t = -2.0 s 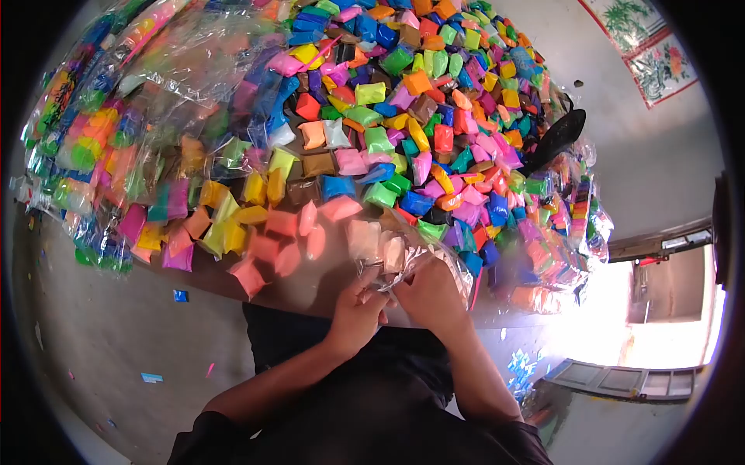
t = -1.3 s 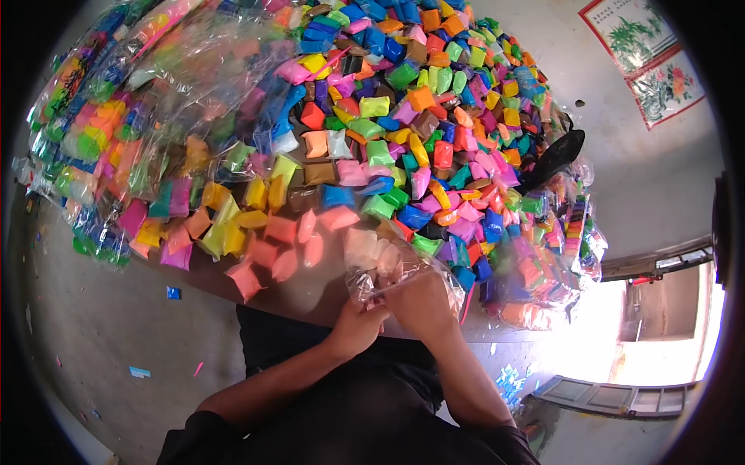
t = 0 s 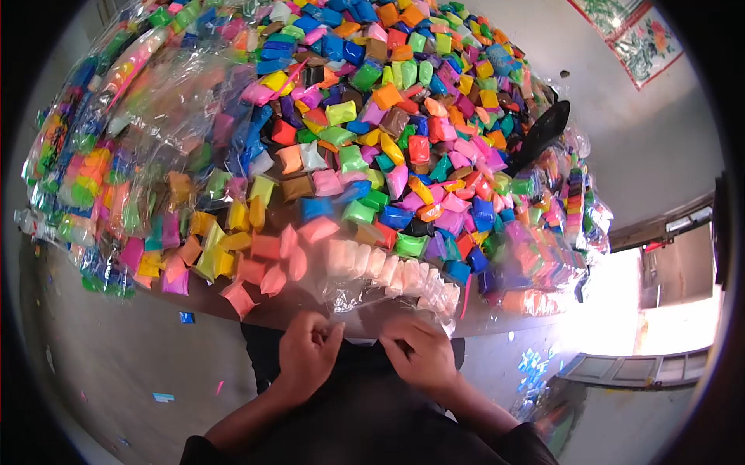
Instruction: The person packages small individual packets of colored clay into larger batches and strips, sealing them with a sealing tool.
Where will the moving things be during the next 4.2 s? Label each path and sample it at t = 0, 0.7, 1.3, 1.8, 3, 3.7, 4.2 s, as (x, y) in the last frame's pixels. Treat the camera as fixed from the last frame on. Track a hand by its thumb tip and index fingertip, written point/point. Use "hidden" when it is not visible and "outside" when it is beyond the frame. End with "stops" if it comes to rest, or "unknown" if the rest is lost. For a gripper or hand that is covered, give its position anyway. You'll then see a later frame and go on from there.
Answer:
clear bag of pale peach clay packets: (390, 276) (410, 277) (385, 306) (403, 304) (393, 306) stops
left hand: (340, 328)/(327, 322) (333, 270)/(336, 253) (307, 305)/(308, 294) (394, 319)/(402, 283) (430, 324)/(445, 297) (446, 323)/(446, 298) (451, 313)/(455, 293)
right hand: (385, 337)/(396, 343) (467, 304)/(470, 291) (459, 292)/(457, 287) (467, 293)/(462, 287) (465, 293)/(459, 290) (460, 302)/(459, 298) (464, 308)/(466, 299)

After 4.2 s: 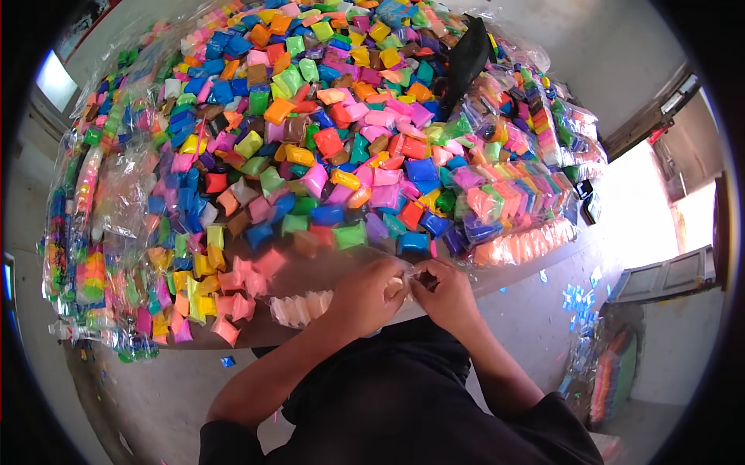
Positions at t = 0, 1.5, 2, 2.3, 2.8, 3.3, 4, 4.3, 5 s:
left hand: (404, 291)/(401, 270) (267, 302)/(268, 291) (269, 311)/(276, 314) (275, 314)/(279, 317) (286, 325)/(266, 319) (275, 325)/(262, 329) (298, 337)/(293, 335) (292, 328)/(287, 324) (279, 315)/(294, 325)
right hand: (417, 282)/(418, 272) (418, 278)/(414, 264) (422, 275)/(414, 279) (427, 272)/(419, 277) (415, 294)/(418, 287) (420, 294)/(424, 289) (423, 292)/(427, 286) (426, 289)/(430, 285) (416, 261)/(413, 256)

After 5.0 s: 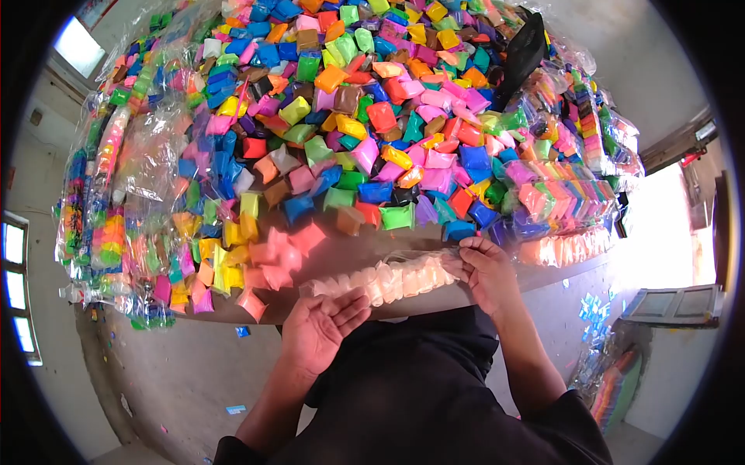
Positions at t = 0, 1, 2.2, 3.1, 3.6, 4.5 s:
left hand: (317, 295)/(332, 308) (308, 288)/(331, 305) (295, 265)/(316, 277) (301, 282)/(307, 284) (299, 277)/(302, 281) (305, 287)/(302, 287)
right hand: (464, 251)/(461, 246) (470, 251)/(467, 244) (465, 259)/(462, 260) (469, 258)/(466, 264) stops

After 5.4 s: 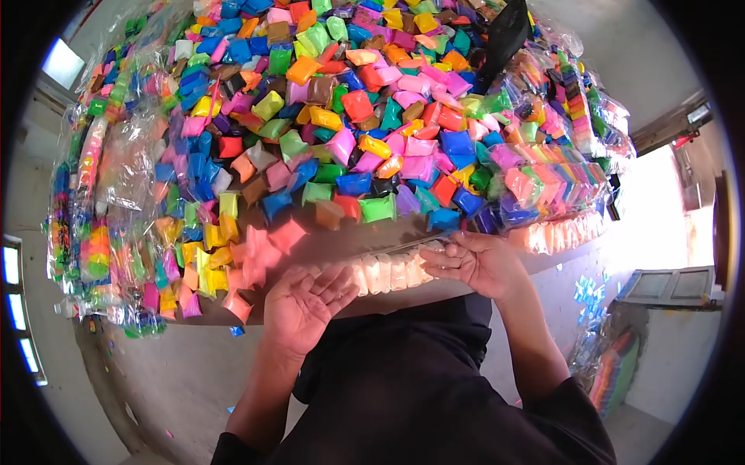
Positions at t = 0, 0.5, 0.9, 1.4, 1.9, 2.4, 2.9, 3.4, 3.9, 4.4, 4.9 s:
clear bag of pale peach clay packets: (375, 271) (375, 268) (371, 264) (372, 265) (367, 268) (367, 271) (366, 272) (367, 274) (365, 273) (363, 272) (364, 261)
left hand: (304, 268)/(314, 273) (308, 266)/(312, 282) (292, 259)/(301, 270) (297, 269)/(304, 266) (300, 280)/(302, 292) (297, 279)/(296, 284) (286, 281)/(287, 281) (293, 283)/(290, 286) (288, 281)/(288, 250) (281, 280)/(279, 268) (286, 279)/(284, 277)
right hand: (463, 234)/(455, 242) (455, 228)/(460, 238) (453, 231)/(461, 244) (459, 230)/(458, 232) (453, 256)/(451, 256) (450, 260)/(452, 261) (450, 261)/(453, 262) (450, 258)/(452, 261) (446, 255)/(449, 233) (446, 254)/(438, 251) (437, 243)/(444, 245)

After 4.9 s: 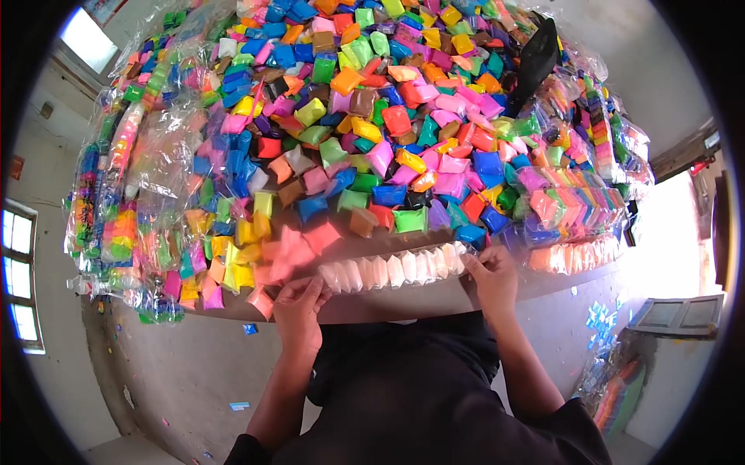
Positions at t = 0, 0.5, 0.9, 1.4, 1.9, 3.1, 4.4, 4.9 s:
clear bag of pale peach clay packets: (393, 269) (393, 277) (395, 286) (397, 283) (400, 282) (588, 238) stops
left hand: (316, 280)/(314, 278) (312, 285)/(314, 277) (307, 294)/(303, 289) (310, 295)/(303, 294) (309, 289)/(301, 287) (531, 254)/(536, 258) (556, 269)/(577, 247) (382, 300)/(379, 286)
right hand: (464, 257)/(470, 259) (470, 263)/(469, 267) (482, 271)/(481, 275) (478, 270)/(477, 275) (480, 273)/(480, 278) (620, 257)/(623, 256) (620, 258)/(624, 246) (526, 319)/(526, 324)

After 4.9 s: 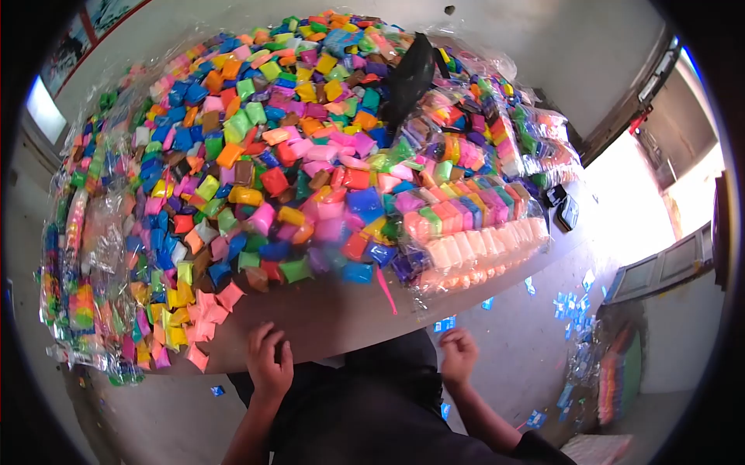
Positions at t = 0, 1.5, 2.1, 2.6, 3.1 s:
left hand: (284, 344)/(276, 332) (262, 375)/(258, 359) (262, 373)/(258, 361) (267, 364)/(259, 357) (268, 363)/(259, 355)
right hand: (446, 339)/(445, 344) (322, 343)/(318, 346) (347, 348)/(339, 347) (359, 353)/(355, 357) (553, 233)/(559, 222)

